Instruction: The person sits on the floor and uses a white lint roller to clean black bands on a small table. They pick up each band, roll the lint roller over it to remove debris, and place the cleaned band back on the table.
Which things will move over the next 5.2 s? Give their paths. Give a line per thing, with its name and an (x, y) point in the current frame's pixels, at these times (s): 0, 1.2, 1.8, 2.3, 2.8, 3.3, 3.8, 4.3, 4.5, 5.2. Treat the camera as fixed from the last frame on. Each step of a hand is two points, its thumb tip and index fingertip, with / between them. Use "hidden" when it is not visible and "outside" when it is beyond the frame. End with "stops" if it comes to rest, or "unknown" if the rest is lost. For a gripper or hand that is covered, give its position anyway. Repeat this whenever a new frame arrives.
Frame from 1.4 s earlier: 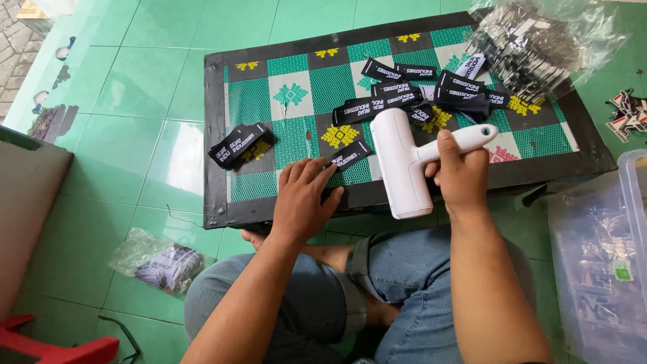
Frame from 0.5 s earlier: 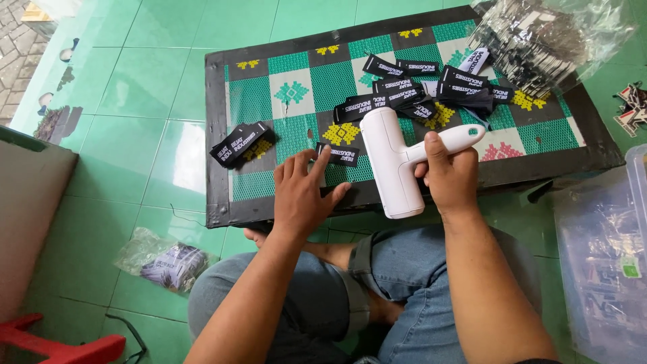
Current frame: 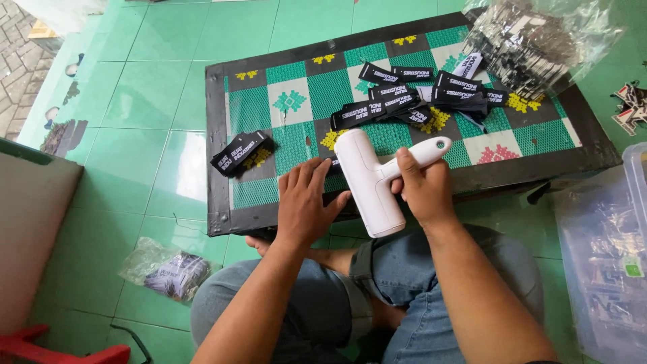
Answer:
white lint roller: (379, 177) (386, 181) (397, 168) (400, 169) (400, 169) (402, 167) (391, 177) (417, 159) stops
black band with white lettering: (335, 166) (338, 169) (346, 168) (346, 168) (346, 168) (346, 168) (343, 168) (351, 200) (352, 201) (341, 171)
left hand: (348, 194)/(328, 163) (336, 191)/(336, 176) (304, 172)/(300, 160) (242, 155)/(240, 152) (201, 148)/(206, 148) (308, 176)/(305, 160) (339, 188)/(338, 172) (345, 218)/(342, 212) (348, 211)/(342, 201) (319, 178)/(318, 160)
right hand: (402, 146)/(393, 180) (400, 149)/(399, 184) (424, 136)/(414, 158) (422, 136)/(412, 166) (421, 136)/(412, 170) (429, 135)/(418, 165) (408, 146)/(404, 176) (451, 129)/(437, 152) (451, 129)/(436, 152) (446, 129)/(434, 153)

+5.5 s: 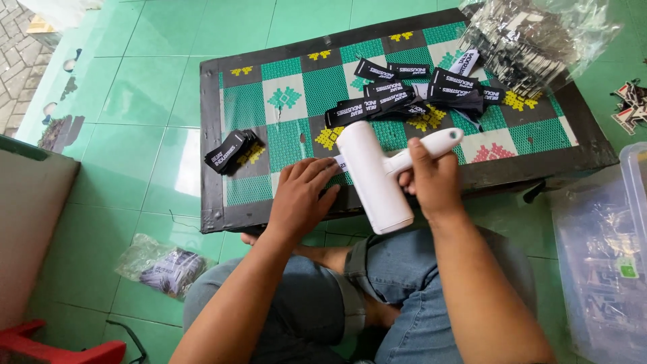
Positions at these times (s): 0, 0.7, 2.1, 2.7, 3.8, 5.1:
white lint roller: (385, 172) (376, 180) (401, 162) (400, 162) (393, 171) (390, 176)
black band with white lettering: (339, 164) (332, 168) (318, 160) (325, 168) (336, 164) (336, 165)
left hand: (338, 186)/(338, 168) (334, 183)/(334, 171) (334, 185)/(325, 168) (332, 182)/(318, 163) (328, 184)/(329, 174) (329, 184)/(329, 174)
right hand: (415, 139)/(403, 165) (394, 147)/(388, 181) (434, 131)/(420, 158) (431, 130)/(417, 158) (415, 135)/(406, 168) (405, 144)/(402, 178)

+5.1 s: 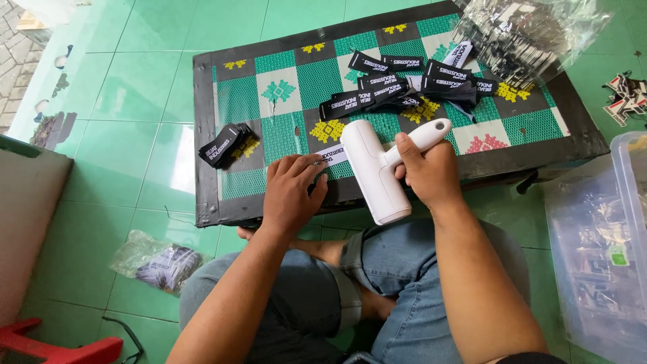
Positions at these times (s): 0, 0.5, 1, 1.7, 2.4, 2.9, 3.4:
white lint roller: (385, 166) (379, 162) (373, 166) (390, 151) (406, 138) stops
black band with white lettering: (332, 156) (331, 156) (325, 158) (232, 143) (218, 144) stops
black band with white lettering: (341, 106) (341, 106) (341, 106) (341, 106) (319, 114) (296, 112) (316, 159)
left hand: (326, 175)/(325, 166) (325, 175)/(324, 167) (327, 176)/(324, 167) (218, 154)/(214, 144) (326, 123)/(311, 104) (288, 102)/(303, 91) (312, 149)/(315, 140)
right hand: (401, 133)/(397, 168) (395, 133)/(392, 168) (385, 137)/(385, 168) (422, 120)/(411, 143) (454, 113)/(433, 136) (453, 111)/(433, 132) (448, 112)/(428, 136)

